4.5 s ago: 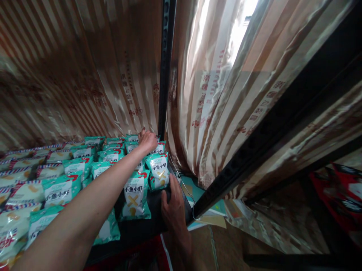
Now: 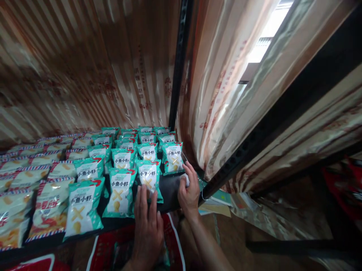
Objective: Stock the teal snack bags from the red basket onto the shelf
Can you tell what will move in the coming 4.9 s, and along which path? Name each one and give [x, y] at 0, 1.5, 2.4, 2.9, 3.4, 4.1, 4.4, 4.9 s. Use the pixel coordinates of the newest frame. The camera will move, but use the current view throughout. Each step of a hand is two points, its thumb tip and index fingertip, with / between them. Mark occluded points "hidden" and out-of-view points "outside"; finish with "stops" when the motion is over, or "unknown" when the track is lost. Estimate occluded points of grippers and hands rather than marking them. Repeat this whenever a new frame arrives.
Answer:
teal snack bag: [148, 179] [150, 173] stops
teal snack bag: [120, 193] [120, 193] [120, 193] [120, 193] [120, 193] [120, 193] [120, 190] [121, 184]
left hand: [154, 210]/[157, 191] [151, 193]/[154, 178] [154, 195]/[153, 179] [157, 197]/[156, 181] [157, 197]/[154, 182] [120, 227]/[120, 205] [126, 232]/[121, 208] [130, 222]/[121, 203]
right hand: [186, 177]/[182, 166] [149, 140]/[146, 141] [157, 164]/[154, 159] [158, 176]/[160, 166] [159, 182]/[160, 171] [151, 184]/[147, 174] [126, 197]/[125, 180] [124, 193]/[126, 176]

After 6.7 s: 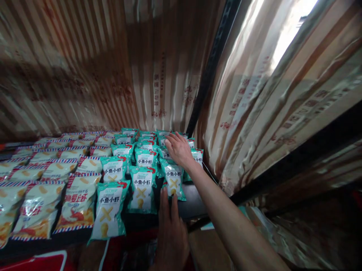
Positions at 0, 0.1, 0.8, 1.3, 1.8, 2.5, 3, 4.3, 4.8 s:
left hand: [174, 219]/[175, 194] [173, 217]/[173, 192] [175, 213]/[174, 190] [175, 213]/[174, 189] [176, 212]/[176, 190] [162, 220]/[169, 198] [166, 248]/[178, 238] [151, 237]/[156, 215] [147, 232]/[149, 208]
right hand: [166, 141]/[164, 138] [161, 142]/[161, 142] [158, 143]/[158, 142] [162, 140]/[160, 139] [194, 187]/[189, 179] [182, 194]/[182, 180] [176, 199]/[180, 182] [161, 208]/[157, 190] [148, 205]/[144, 190]

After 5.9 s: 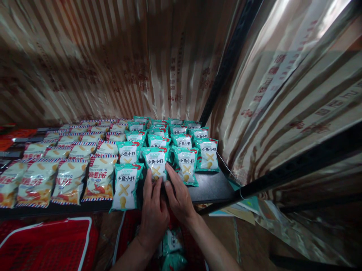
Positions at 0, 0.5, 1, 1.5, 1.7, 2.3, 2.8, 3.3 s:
teal snack bag: [126, 187] [126, 187] [126, 187] [126, 187] [126, 187] [127, 182] [127, 173] [125, 174]
left hand: [158, 194]/[162, 177] [163, 192]/[161, 176] [163, 193]/[159, 178] [166, 196]/[161, 178] [156, 201]/[159, 185] [127, 209]/[124, 192] [128, 197]/[126, 179] [127, 198]/[124, 180]
right hand: [166, 183]/[165, 165] [166, 184]/[168, 167] [167, 185]/[168, 168] [169, 187]/[168, 170] [167, 192]/[164, 175] [136, 209]/[131, 189] [137, 200]/[133, 180] [137, 202]/[132, 182]

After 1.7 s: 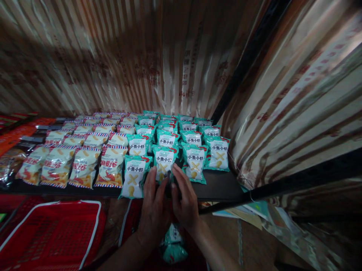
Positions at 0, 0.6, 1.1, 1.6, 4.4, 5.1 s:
teal snack bag: [135, 177] [136, 172] [136, 165] [135, 165] [138, 171] [138, 171]
teal snack bag: [175, 253] hidden hidden hidden hidden [197, 234]
left hand: [163, 193]/[167, 178] [135, 198]/[133, 182] [136, 187]/[135, 170] [136, 187]/[133, 171] unknown
right hand: [175, 186]/[173, 170] [143, 199]/[140, 180] [145, 190]/[142, 171] [145, 192]/[140, 173] [180, 230]/[172, 219] [219, 208]/[192, 191]

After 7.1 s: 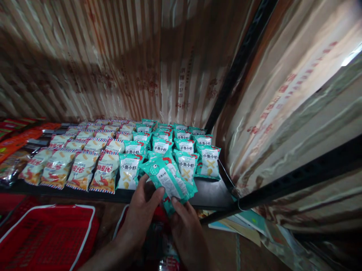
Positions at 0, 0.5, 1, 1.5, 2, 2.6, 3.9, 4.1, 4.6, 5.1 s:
teal snack bag: [168, 181] [160, 180] [166, 186] [173, 182] [168, 174] [164, 170] [183, 186] [178, 182] [171, 177] [166, 179]
left hand: [163, 183]/[158, 172] [156, 178]/[152, 167] [160, 185]/[155, 172] [167, 196]/[162, 179] [164, 185]/[161, 172] [161, 180]/[158, 176] [176, 208]/[175, 190] [170, 202]/[166, 183] [165, 208]/[166, 182] [167, 210]/[178, 191]
right hand: [172, 201]/[167, 196] [178, 183]/[170, 173] [174, 177]/[170, 167] [182, 173]/[179, 166] [185, 177]/[183, 166] [177, 186]/[177, 172] [194, 173]/[191, 168] [192, 175]/[199, 166] [181, 190]/[181, 169] [179, 194]/[177, 170]

